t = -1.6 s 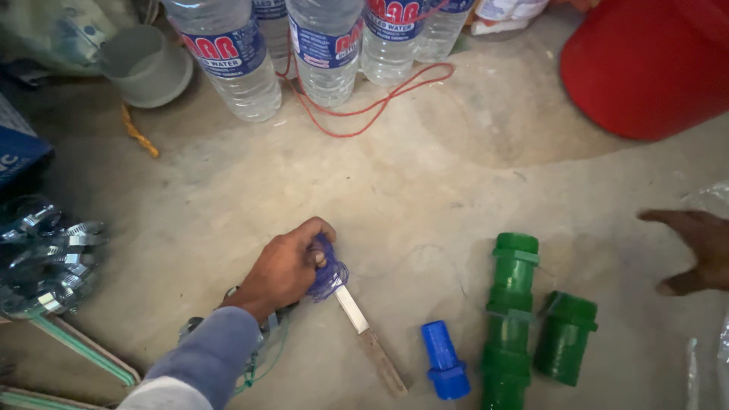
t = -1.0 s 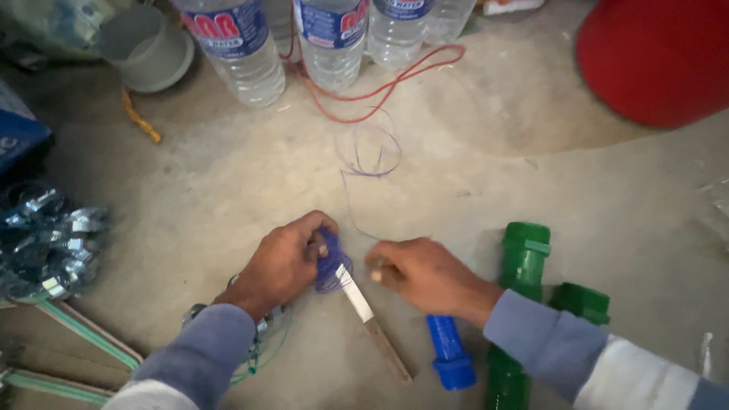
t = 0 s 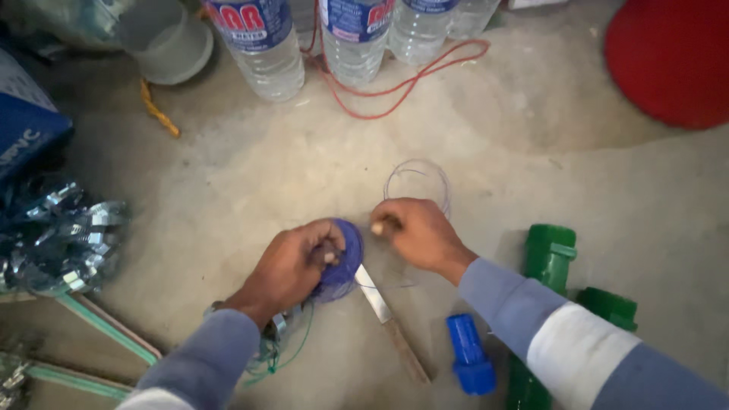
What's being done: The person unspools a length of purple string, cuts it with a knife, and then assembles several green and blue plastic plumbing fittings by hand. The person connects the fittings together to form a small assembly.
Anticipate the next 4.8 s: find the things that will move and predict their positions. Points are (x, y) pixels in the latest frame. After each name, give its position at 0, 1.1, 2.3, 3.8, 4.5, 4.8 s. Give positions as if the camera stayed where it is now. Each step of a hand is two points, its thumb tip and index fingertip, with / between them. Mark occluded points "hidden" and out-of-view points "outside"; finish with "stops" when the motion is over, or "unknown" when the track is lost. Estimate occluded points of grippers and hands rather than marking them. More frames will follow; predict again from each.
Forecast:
purple string spool: (339, 257) (342, 258) (332, 259) (344, 260) (368, 241) (370, 247)
left hand: (327, 253)/(339, 249) (333, 257)/(344, 253) (309, 262)/(330, 254) (371, 268)/(338, 208) (372, 276)/(367, 212) (402, 229)/(380, 216)
right hand: (376, 230)/(373, 223) (448, 170)/(442, 166) outside (387, 305)/(392, 240) (372, 316)/(384, 278) (381, 278)/(379, 277)

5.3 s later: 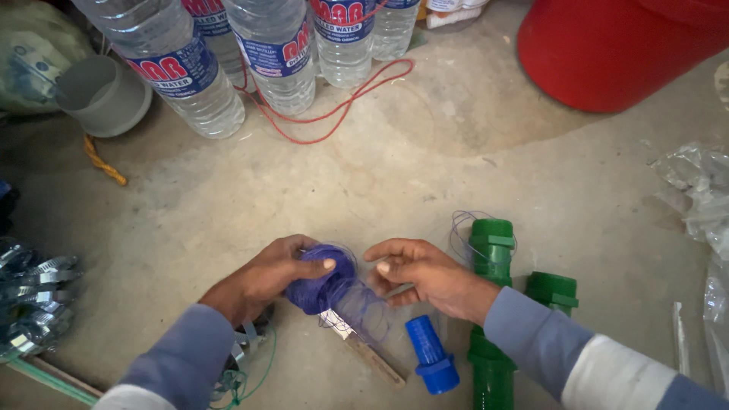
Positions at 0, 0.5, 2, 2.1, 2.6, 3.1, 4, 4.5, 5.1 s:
purple string spool: (321, 279) (328, 271) (341, 269) (340, 272) (331, 287) (333, 299) (313, 301) (245, 256) (251, 262)
left hand: (334, 262)/(332, 258) (338, 261)/(329, 237) (352, 283)/(325, 225) (346, 282)/(329, 227) (312, 300)/(332, 224) (299, 307)/(351, 248) (295, 308)/(333, 253) (230, 246)/(273, 214) (245, 256)/(262, 228)
right hand: (380, 266)/(368, 262) (385, 267)/(370, 266) (370, 276)/(367, 252) (372, 286)/(375, 242) (393, 272)/(376, 266) (382, 308)/(353, 231) (463, 196)/(472, 220) (470, 193)/(478, 216) (587, 145)/(588, 159)

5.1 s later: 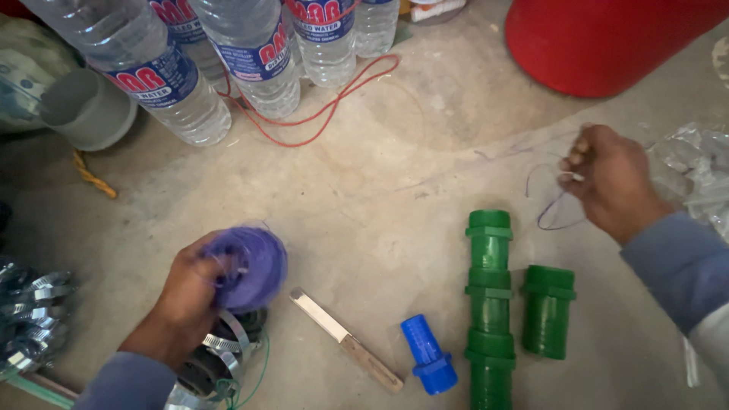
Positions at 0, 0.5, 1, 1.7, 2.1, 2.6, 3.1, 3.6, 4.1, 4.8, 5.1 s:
purple string spool: (245, 269) (232, 258) (274, 291) (261, 279) (277, 233) (290, 249) (321, 264) (323, 283) (336, 285) (328, 291) (319, 300)
wooden-handled knife: (346, 339) (346, 339) (346, 339) (359, 321) (359, 298) (391, 229) (389, 256) (394, 263) (394, 280) (416, 245) (412, 275)
left hand: (239, 263)/(255, 234) (219, 256)/(247, 220) (261, 279)/(283, 252) (248, 269)/(269, 235) (258, 229)/(278, 182) (267, 248)/(290, 191) (311, 259)/(302, 206) (316, 284)/(303, 227) (330, 285)/(308, 227) (320, 284)/(344, 259) (314, 283)/(324, 276)
right hand: (581, 132)/(582, 147) (573, 168)/(577, 165) (430, 295)/(424, 283) (355, 336)/(358, 330) (348, 272)/(344, 307) (378, 204)/(380, 235) (384, 224)/(378, 264) (391, 236)/(373, 266) (371, 242)/(381, 279) (405, 237)/(425, 271) (395, 307)/(422, 301)

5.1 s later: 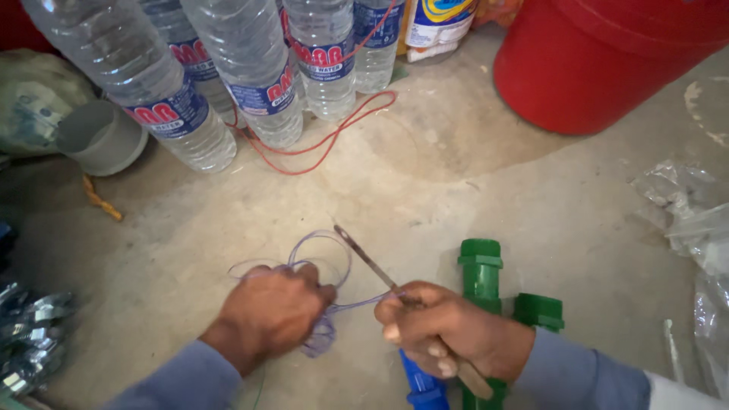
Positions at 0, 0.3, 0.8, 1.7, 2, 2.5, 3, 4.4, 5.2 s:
purple string spool: (314, 325) (286, 295) (300, 300) (335, 311) (300, 291) (307, 307) (221, 233) (224, 259) (224, 259)
wooden-handled knife: (406, 301) (414, 308) (416, 317) (457, 310) (452, 262) (431, 258) (491, 205) (558, 215) (519, 238)
length of purple string: hidden hidden hidden hidden hidden hidden hidden (464, 209) (395, 305)
left hand: (310, 307)/(320, 300) (279, 281)/(288, 275) (364, 381)/(358, 377) (317, 298)/(364, 277) (293, 280)/(334, 255) (325, 239)/(355, 268) (232, 219)/(248, 192) (233, 225)/(244, 220) (341, 273)/(350, 283)
right hand: (389, 332)/(415, 327) (407, 340)/(428, 344) (419, 327)/(442, 341) (426, 307)/(402, 242) (436, 299)/(399, 255) (375, 271)/(388, 192) (470, 196)/(468, 213) (522, 201)/(529, 218) (483, 215)/(475, 223)

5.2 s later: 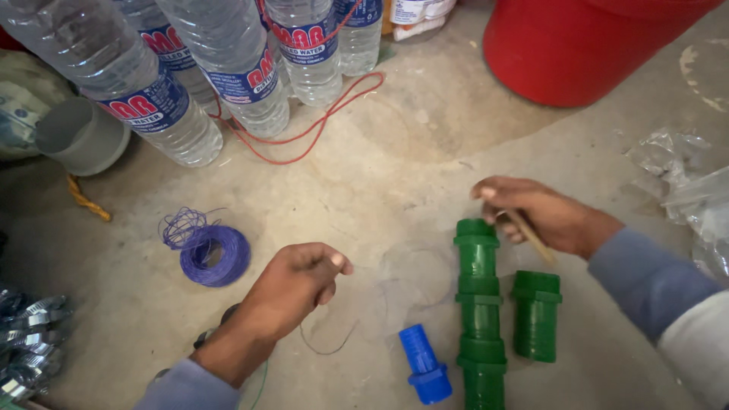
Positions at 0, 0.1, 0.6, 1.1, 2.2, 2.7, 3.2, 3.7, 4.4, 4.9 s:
wooden-handled knife: (515, 216) (527, 197) (534, 210) stops
length of purple string: (393, 290) (376, 310) (393, 301) (478, 297) (566, 352) (568, 361) (572, 354) (599, 309) (613, 252) (602, 244)
green plastic pipe fitting: (476, 252) (476, 252) (476, 252) (476, 252) (476, 252) (466, 250) (462, 207) (497, 240) (508, 166) (517, 148)
green plastic pipe fitting: (480, 309) (480, 309) (480, 309) (480, 309) (480, 309) (466, 311) (434, 274) (434, 271) (395, 262) (400, 261)
green plastic pipe fitting: (483, 374) (483, 374) (483, 374) (483, 374) (483, 374) (478, 376) (420, 340) (384, 296) (347, 285) (377, 231)
left hand: (337, 261)/(347, 271) (326, 261)/(336, 266) (388, 248)/(390, 237) (406, 293)/(398, 289) (527, 273)/(513, 264) (492, 290)/(438, 223) (455, 258)/(455, 199) (451, 289)/(497, 226) (423, 286)/(433, 221) (478, 131)/(486, 127)
right hand: (478, 195)/(470, 204) (494, 193)/(493, 192) (415, 234)/(397, 212) (554, 288)/(549, 294) (566, 297)/(541, 309) (620, 281)/(592, 291) (592, 242)/(561, 242) (630, 209)/(615, 223) (552, 135)/(557, 154) (580, 157)/(564, 164)

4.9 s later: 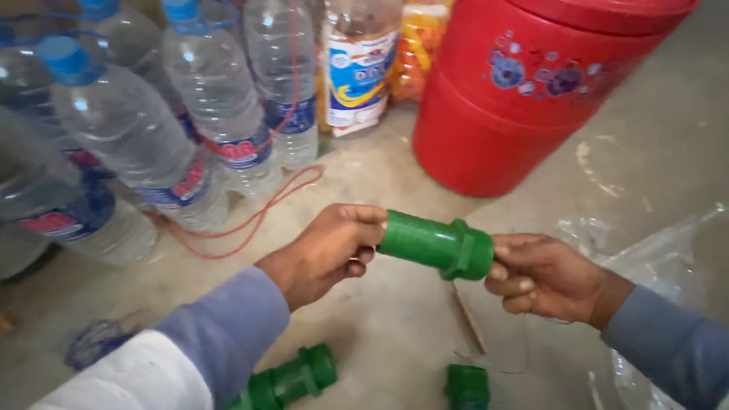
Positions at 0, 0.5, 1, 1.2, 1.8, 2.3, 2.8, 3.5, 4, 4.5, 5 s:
length of purple string: (522, 336) (525, 342) (537, 344) (551, 339) (482, 329) (429, 322) (359, 246) (471, 258) (462, 284) (483, 274) hidden
green plastic pipe fitting: (436, 245) (419, 252) (438, 275) (451, 285) (436, 283) (429, 276) (463, 290) (421, 303) stops
green plastic pipe fitting: (305, 374) (305, 374) (305, 374) (305, 374) (305, 374) (305, 374) (305, 374) (305, 374) (322, 348) (372, 300) (366, 270)
green plastic pipe fitting: (253, 395) (253, 395) (253, 395) (253, 395) (253, 395) (253, 395) (253, 395) (253, 395) outside (465, 384) (465, 384)
left hand: (397, 234)/(404, 229) (356, 235)/(369, 244) (411, 272)/(409, 244) (425, 293)/(420, 250) (417, 283)/(400, 241) (395, 289)/(401, 235) (274, 184)/(275, 178) (410, 279)/(403, 247) (343, 363)/(347, 306) (368, 246)/(359, 232) (334, 217)/(357, 231)
right hand: (495, 250)/(482, 256) (459, 268)/(446, 263) (474, 276)/(466, 272) (488, 281)/(496, 261) (480, 268)/(467, 252) (454, 256)/(446, 235) (482, 267)/(476, 262) (423, 260)/(416, 259) (435, 255)/(423, 256) (412, 288)/(397, 286) (415, 274)/(406, 276)

